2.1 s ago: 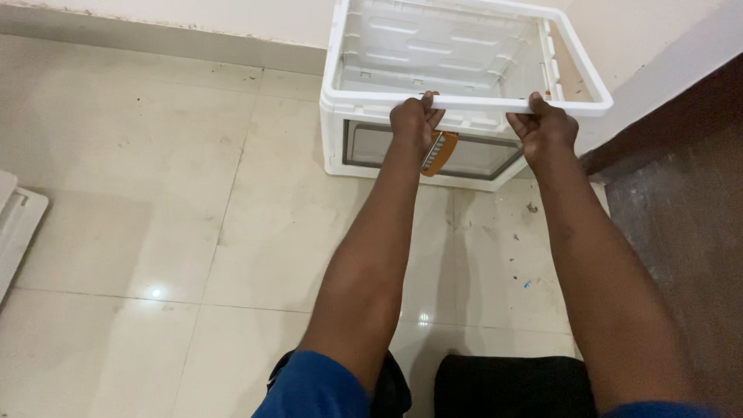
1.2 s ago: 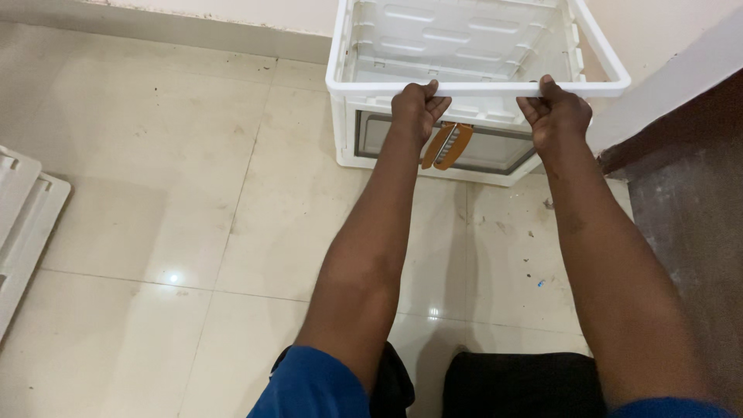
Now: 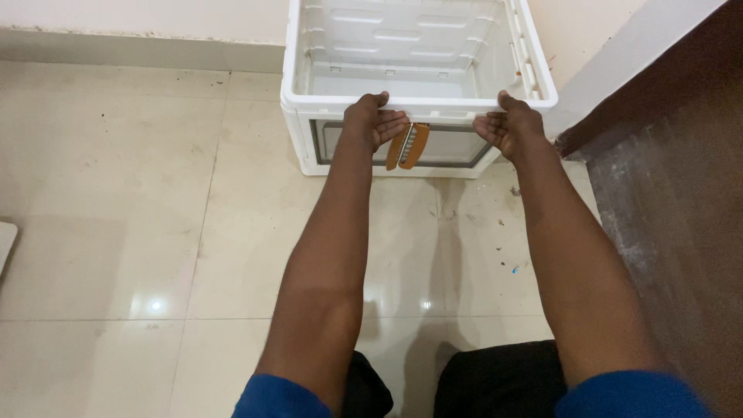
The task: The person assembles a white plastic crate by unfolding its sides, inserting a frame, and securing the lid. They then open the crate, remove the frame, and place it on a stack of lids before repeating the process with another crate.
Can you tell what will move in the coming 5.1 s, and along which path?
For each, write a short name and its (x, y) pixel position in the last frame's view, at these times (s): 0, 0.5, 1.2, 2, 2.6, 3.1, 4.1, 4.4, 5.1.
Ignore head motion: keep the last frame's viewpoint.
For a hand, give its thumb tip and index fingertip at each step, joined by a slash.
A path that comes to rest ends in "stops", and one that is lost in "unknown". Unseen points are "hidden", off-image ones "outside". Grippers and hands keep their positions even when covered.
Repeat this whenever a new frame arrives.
white rectangular plastic frame: (414, 44) (417, 47) (422, 53) (425, 54) (424, 55) (424, 54) (420, 57) (420, 59) (412, 53)
left hand: (383, 95)/(391, 104) (377, 92)/(387, 109) (289, 65)/(274, 59) (298, 91)/(292, 85) (294, 84)/(292, 86) (297, 85)/(291, 82) (298, 85)/(297, 98) (296, 89)/(283, 74) (290, 88)/(282, 69)
right hand: (503, 94)/(493, 112) (514, 93)/(500, 116) (556, 93)/(556, 96) (539, 99)/(542, 91) (539, 99)/(541, 91) (545, 95)/(548, 89) (535, 98)/(546, 88) (539, 100)/(536, 101) (515, 99)/(529, 69)

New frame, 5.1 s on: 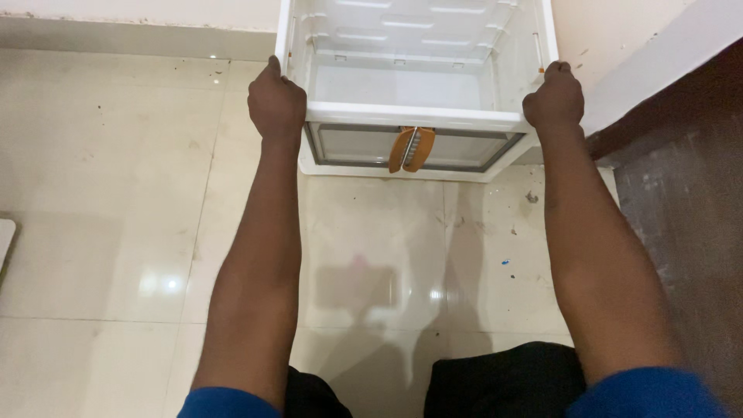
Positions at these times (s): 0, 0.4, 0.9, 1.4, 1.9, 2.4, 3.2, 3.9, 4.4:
left hand: (281, 80)/(274, 58) (286, 78)/(277, 59) (287, 84)/(278, 86) (292, 82)/(291, 95) (265, 71)/(277, 105) (100, 79)/(134, 79) outside outside outside
right hand: (541, 98)/(562, 63) (552, 86)/(560, 70) (543, 95)/(571, 96) (563, 103)/(564, 113) (498, 56)/(524, 41) (283, 30)/(290, 33) outside outside outside

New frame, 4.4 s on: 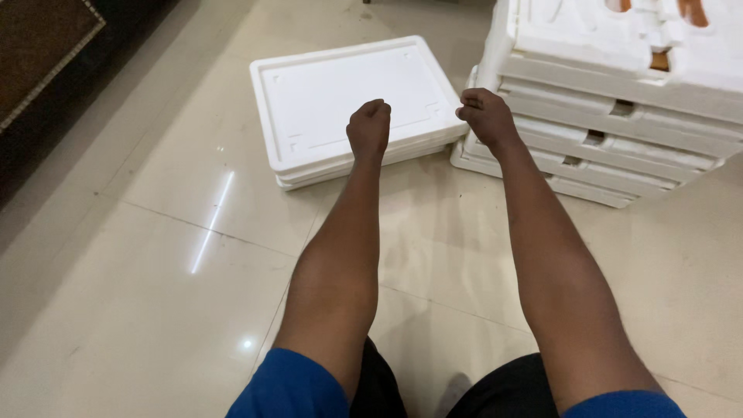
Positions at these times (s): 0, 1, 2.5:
white plastic crate lid: (354, 102) (361, 96) (357, 87)
left hand: (386, 108)/(381, 106) (374, 150)/(375, 157) (344, 117)/(350, 131)
right hand: (459, 112)/(463, 96) (405, 138)/(398, 130) (404, 121)/(394, 107)

